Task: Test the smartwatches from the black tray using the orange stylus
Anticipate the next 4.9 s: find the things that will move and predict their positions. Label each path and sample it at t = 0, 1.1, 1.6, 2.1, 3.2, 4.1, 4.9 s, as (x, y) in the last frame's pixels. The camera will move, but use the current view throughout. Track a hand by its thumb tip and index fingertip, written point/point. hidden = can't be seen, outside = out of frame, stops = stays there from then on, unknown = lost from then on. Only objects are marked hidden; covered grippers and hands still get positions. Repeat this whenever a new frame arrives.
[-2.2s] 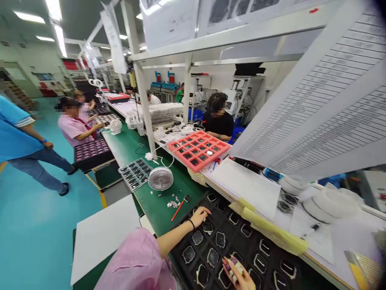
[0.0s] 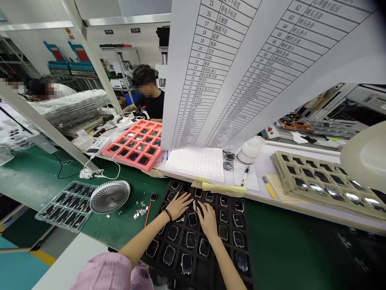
stack of smartwatches: hidden hidden (179, 216) (193, 219) (211, 235) (209, 236) (210, 243)
left hand: (187, 207)/(194, 199) (167, 217)/(173, 208) (175, 220)/(184, 219) (192, 225)/(197, 215) (210, 236)/(210, 224) (206, 228)/(210, 223) (207, 233)/(210, 228)
right hand: (198, 207)/(197, 201) (191, 201)/(192, 198) (198, 215)/(196, 207) (207, 240)/(204, 231) (218, 235)/(215, 227) (220, 244)/(213, 236) (221, 249)/(211, 240)

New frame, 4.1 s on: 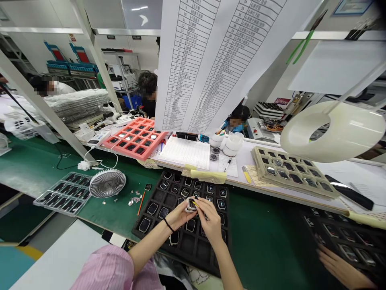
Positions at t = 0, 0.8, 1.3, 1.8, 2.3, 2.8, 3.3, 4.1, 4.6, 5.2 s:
stack of smartwatches: (191, 205) (191, 210) (193, 209) (191, 208) (193, 210) (182, 203) (183, 204) (196, 211) (196, 226) (196, 225)
left hand: (189, 201)/(194, 199) (190, 204)/(193, 202) (191, 203)/(194, 203) (189, 200)/(193, 202) (192, 203)/(196, 207) (186, 207)/(187, 199) (189, 206)/(190, 202) (200, 216)/(203, 208) (197, 235)/(202, 219) (184, 209)/(188, 206)
right hand: (199, 208)/(193, 202) (199, 212)/(191, 204) (199, 211)/(193, 202) (193, 213)/(192, 200) (195, 213)/(193, 202) (205, 223)/(207, 213) (205, 226)/(206, 217) (204, 216)/(201, 211) (193, 224)/(194, 219) (194, 221)/(194, 217)

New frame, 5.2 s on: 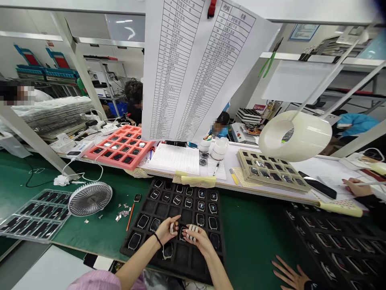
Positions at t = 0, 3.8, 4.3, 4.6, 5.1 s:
left hand: (177, 219)/(181, 215) (152, 264)/(157, 233) unknown

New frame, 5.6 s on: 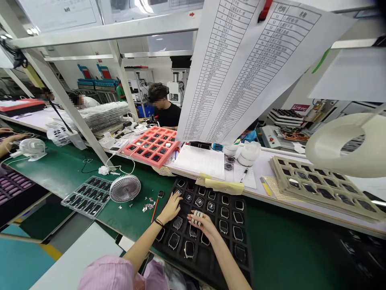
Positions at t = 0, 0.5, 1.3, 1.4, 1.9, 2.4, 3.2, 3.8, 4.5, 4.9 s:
stack of smartwatches: (197, 219) (206, 221) (203, 208) hidden hidden hidden hidden hidden hidden hidden
stack of purple and silver smartwatches: hidden hidden hidden hidden hidden hidden (242, 230) (245, 251) (245, 249) (228, 243)
left hand: (178, 206)/(186, 200) (205, 227)/(211, 214) (186, 214)/(195, 207) (186, 213)/(195, 207) (187, 213)/(195, 207) (223, 228)/(229, 223) (246, 235)/(245, 228) (240, 251)/(244, 253) (240, 253)/(248, 248) (223, 242)/(229, 242)
right hand: (193, 215)/(192, 211) (206, 214)/(203, 217) (202, 218)/(198, 209) (200, 219)/(195, 210) (194, 219)/(192, 209) (195, 247)/(193, 232) (198, 248)/(197, 234) (197, 249)/(199, 231) (199, 250)/(198, 231) (207, 260)/(200, 256)

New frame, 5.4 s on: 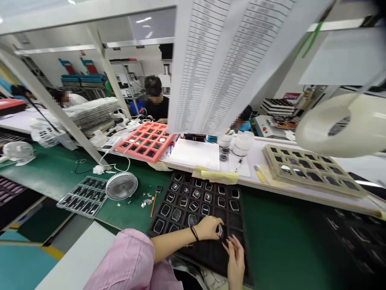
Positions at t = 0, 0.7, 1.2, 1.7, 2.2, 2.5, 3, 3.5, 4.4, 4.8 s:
stack of purple and silver smartwatches: (220, 231) (164, 214) (158, 205) (159, 200) (159, 195) (158, 196) (157, 198) (157, 202) (157, 200) (156, 197)
left hand: (219, 238)/(223, 225) (155, 205)/(159, 196) (152, 203)/(152, 199) (154, 192)/(155, 194) (153, 189)/(157, 194) (153, 190)/(157, 194) (151, 192)/(162, 193) (152, 195)/(162, 196) (148, 195)/(149, 198) (151, 190)/(152, 193)
right hand: (231, 241)/(232, 235) (162, 206)/(164, 205) (160, 198)/(160, 197) (163, 192)/(161, 190) (163, 189)/(163, 186) (162, 190)/(162, 186) (158, 192)/(160, 188) (157, 196)/(160, 190) (159, 193)/(162, 189) (158, 191)/(162, 186)

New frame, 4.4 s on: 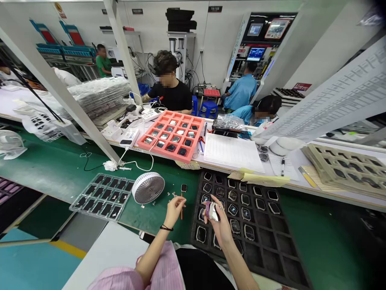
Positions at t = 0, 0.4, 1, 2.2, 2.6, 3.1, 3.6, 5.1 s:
stack of purple and silver smartwatches: (212, 212) (212, 209) (212, 209) (210, 216) (209, 218) (205, 236) (199, 240) (212, 219)
left hand: (186, 200)/(186, 202) (207, 201)/(206, 203) (206, 208)/(212, 202) (204, 214)/(205, 214) (206, 218)/(210, 221) (205, 240)/(198, 230) (194, 220)/(190, 216) (201, 202)/(202, 202)
right hand: (216, 204)/(212, 196) (217, 203)/(215, 194) (216, 204)/(216, 194) (210, 204)/(201, 206) (208, 205)/(201, 210) (202, 220)/(197, 230) (199, 225)/(189, 230) (213, 208)/(203, 210)

